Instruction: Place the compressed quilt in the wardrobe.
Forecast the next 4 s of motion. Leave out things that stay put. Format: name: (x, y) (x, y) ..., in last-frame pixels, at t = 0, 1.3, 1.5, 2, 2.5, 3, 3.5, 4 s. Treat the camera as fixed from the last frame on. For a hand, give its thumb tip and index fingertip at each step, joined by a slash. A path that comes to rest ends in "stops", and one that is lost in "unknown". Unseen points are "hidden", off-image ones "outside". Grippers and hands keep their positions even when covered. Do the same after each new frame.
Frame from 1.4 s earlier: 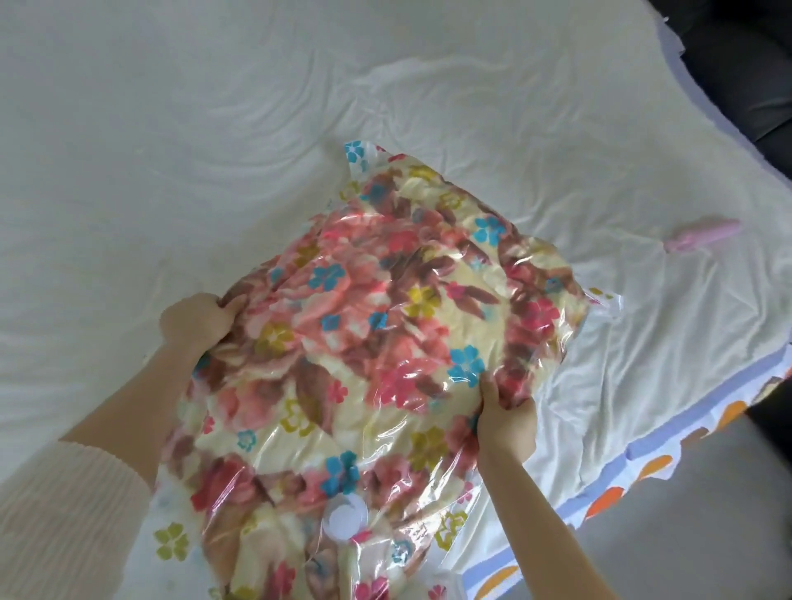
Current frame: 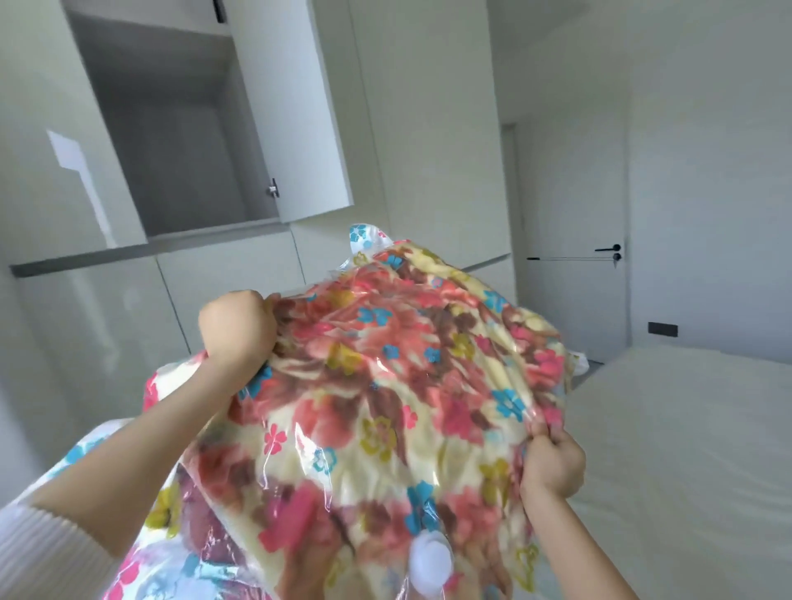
floral quilt in vacuum bag: (377, 427) (154, 235) (157, 221) (168, 203) (188, 193) (177, 190) (222, 158) (219, 164)
left hand: (263, 295)/(252, 330) (2, 82)/outside (28, 82)/(20, 113) (110, 84)/(111, 99) (120, 68)/(135, 77) (118, 73)/(129, 81) (168, 125)/(124, 58) (181, 125)/(137, 73)
right hand: (540, 417)/(531, 441) (271, 212)/(266, 219) (270, 202)/(264, 211) (259, 214)/(259, 223) (242, 161)/(251, 153) (172, 200)/(168, 148) (228, 129)/(232, 119) (197, 134)/(206, 86)

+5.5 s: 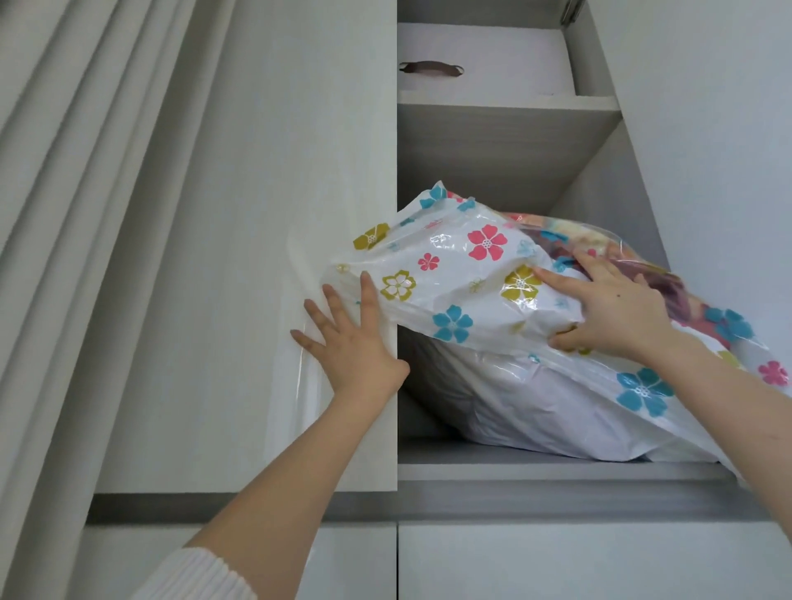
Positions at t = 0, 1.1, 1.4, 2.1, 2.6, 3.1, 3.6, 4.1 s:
floral quilt in vacuum bag: (520, 322) (449, 352) (412, 356) (409, 360) (379, 365) (393, 369) (382, 377) (406, 373)
white left-hinged wardrobe door: (272, 235) (11, 150) (2, 58) (14, 141) stops
left hand: (407, 351)/(361, 269) (130, 164)/(117, 138) (178, 199)/(136, 175) (382, 308)/(346, 316) (268, 205)/(229, 259) (365, 370)/(359, 264) (274, 366)/(290, 278) (282, 397)/(272, 337)
right hand: (543, 335)/(535, 262) (367, 412)/(316, 362) (587, 324)/(612, 240) (531, 353)/(593, 397) (228, 386)/(237, 391) (400, 373)/(410, 271) (328, 357)/(353, 301) (429, 372)/(433, 311)

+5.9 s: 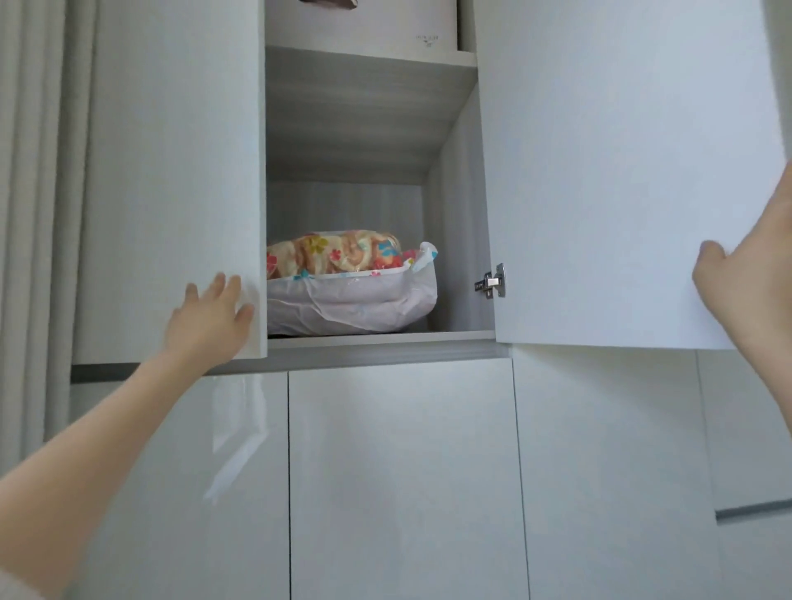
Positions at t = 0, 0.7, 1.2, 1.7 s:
white left-hinged wardrobe door: (173, 173) (174, 186) (182, 217) (183, 234)
white right-hinged wardrobe door: (625, 173) (378, 195) (367, 214) (362, 227)
left hand: (245, 305)/(232, 275) (232, 330)/(261, 284) (236, 331)/(271, 291) (239, 322)/(275, 289)
right hand: (669, 268)/(744, 214) (350, 284)/(342, 253) (321, 325)/(305, 287) (318, 321)/(308, 289)

